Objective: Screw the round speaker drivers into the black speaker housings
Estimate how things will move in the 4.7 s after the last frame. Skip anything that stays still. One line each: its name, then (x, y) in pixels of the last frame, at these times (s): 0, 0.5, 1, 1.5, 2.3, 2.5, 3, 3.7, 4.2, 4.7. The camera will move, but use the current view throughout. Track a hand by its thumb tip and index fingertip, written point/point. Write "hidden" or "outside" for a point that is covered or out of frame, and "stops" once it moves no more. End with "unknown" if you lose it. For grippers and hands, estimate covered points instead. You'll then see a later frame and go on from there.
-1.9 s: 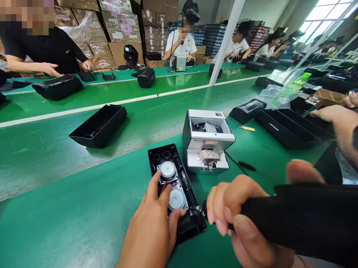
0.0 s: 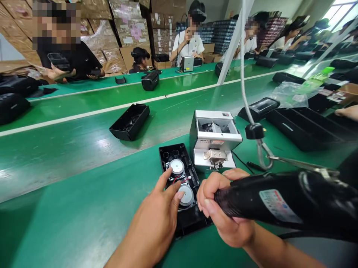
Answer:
black electric screwdriver: (268, 199) outside (257, 121) (287, 156) (257, 161) (250, 158) (243, 190) (254, 160) (256, 162) outside
black speaker housing with two drivers: (182, 188) (168, 194) (159, 207) (158, 213) (159, 213) (159, 214) (159, 217) (159, 210) (164, 208) (163, 209)
left hand: (176, 192)/(183, 182) (144, 198)/(150, 204) (176, 212)/(184, 194) (176, 213)/(176, 189) (175, 213)/(176, 188) (176, 214)/(176, 188) (177, 214)/(176, 190) (167, 201)/(180, 181) (167, 198)/(179, 182) (162, 191)/(156, 181)
right hand: (203, 207)/(213, 197) (279, 164)/(343, 130) (226, 144)/(242, 124) (222, 170)/(255, 132) (209, 171)/(231, 140) (205, 172)/(223, 148) (190, 192)/(202, 171) (214, 169)/(231, 145) (211, 173)/(227, 153) (258, 142)/(314, 107)

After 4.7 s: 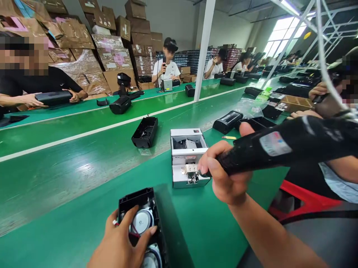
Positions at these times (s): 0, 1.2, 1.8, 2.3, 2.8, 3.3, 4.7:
black electric screwdriver: (268, 147) (230, 141) (204, 137) (237, 120) (236, 130) (162, 144) (161, 148)
black speaker housing with two drivers: (144, 238) (152, 234) (154, 229) (146, 215) (146, 215) (152, 233) (154, 233)
left hand: (143, 217)/(137, 206) (146, 220)/(147, 208) (153, 220)/(152, 208) (175, 199)/(179, 199) (172, 152)/(170, 148) (152, 221)/(151, 206) (153, 217)/(148, 206)
right hand: (208, 159)/(233, 132) (199, 162)/(211, 129) (180, 153)/(192, 127) (216, 132)/(223, 118) (211, 136)/(216, 139) (166, 146)/(152, 135) (140, 161)/(149, 154)

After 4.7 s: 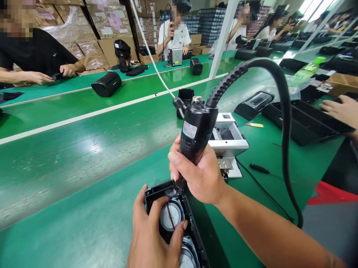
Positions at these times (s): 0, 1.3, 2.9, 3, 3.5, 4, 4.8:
black electric screwdriver: (193, 141) (322, 151) (298, 193) hidden hidden hidden hidden
left hand: (173, 214)/(167, 201) (176, 195)/(174, 203) unknown
right hand: (166, 160)/(175, 148) (298, 155)/(280, 145) (260, 201)/(274, 160) (317, 227)/(340, 164) unknown

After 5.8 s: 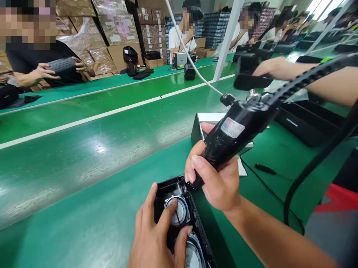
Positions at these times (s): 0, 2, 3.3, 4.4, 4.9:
black electric screwdriver: (228, 138) hidden (252, 189) hidden hidden
black speaker housing with two drivers: (182, 229) (181, 220) (193, 223) (189, 219) (192, 216)
left hand: (177, 220)/(175, 204) (171, 211)/(170, 193) (177, 217)/(179, 189) (169, 207)/(169, 183) (165, 205)/(173, 181)
right hand: (192, 159)/(201, 135) (293, 151)/outside (196, 210)/(208, 175) unknown

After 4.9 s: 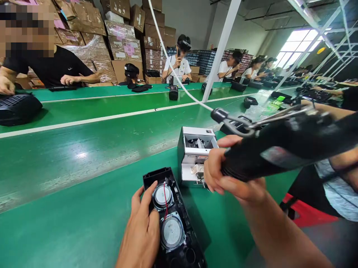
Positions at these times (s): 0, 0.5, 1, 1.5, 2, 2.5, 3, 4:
black electric screwdriver: (271, 149) (251, 140) (267, 164) (218, 158) (212, 161) (196, 163) (290, 143) (249, 209)
left hand: (147, 205)/(157, 184) (149, 205)/(152, 180) (153, 212)/(153, 185) (154, 213)/(154, 185) (155, 212)/(154, 185) (153, 212)/(155, 186) (144, 205)/(146, 183) (146, 212)/(147, 184)
right hand: (217, 177)/(221, 141) (213, 147)/(228, 132) (227, 170)/(246, 142) (188, 172)/(199, 146) (181, 179)/(191, 158) (171, 186)/(181, 173) (225, 152)/(249, 130) (212, 211)/(227, 180)

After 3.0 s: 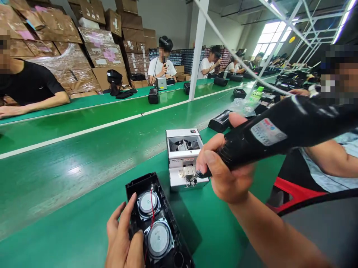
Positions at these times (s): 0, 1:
black electric screwdriver: (257, 140) (226, 217)
left hand: (131, 222)/(133, 195) (134, 228)/(134, 196)
right hand: (201, 155)/(219, 130) (192, 222)/(204, 186)

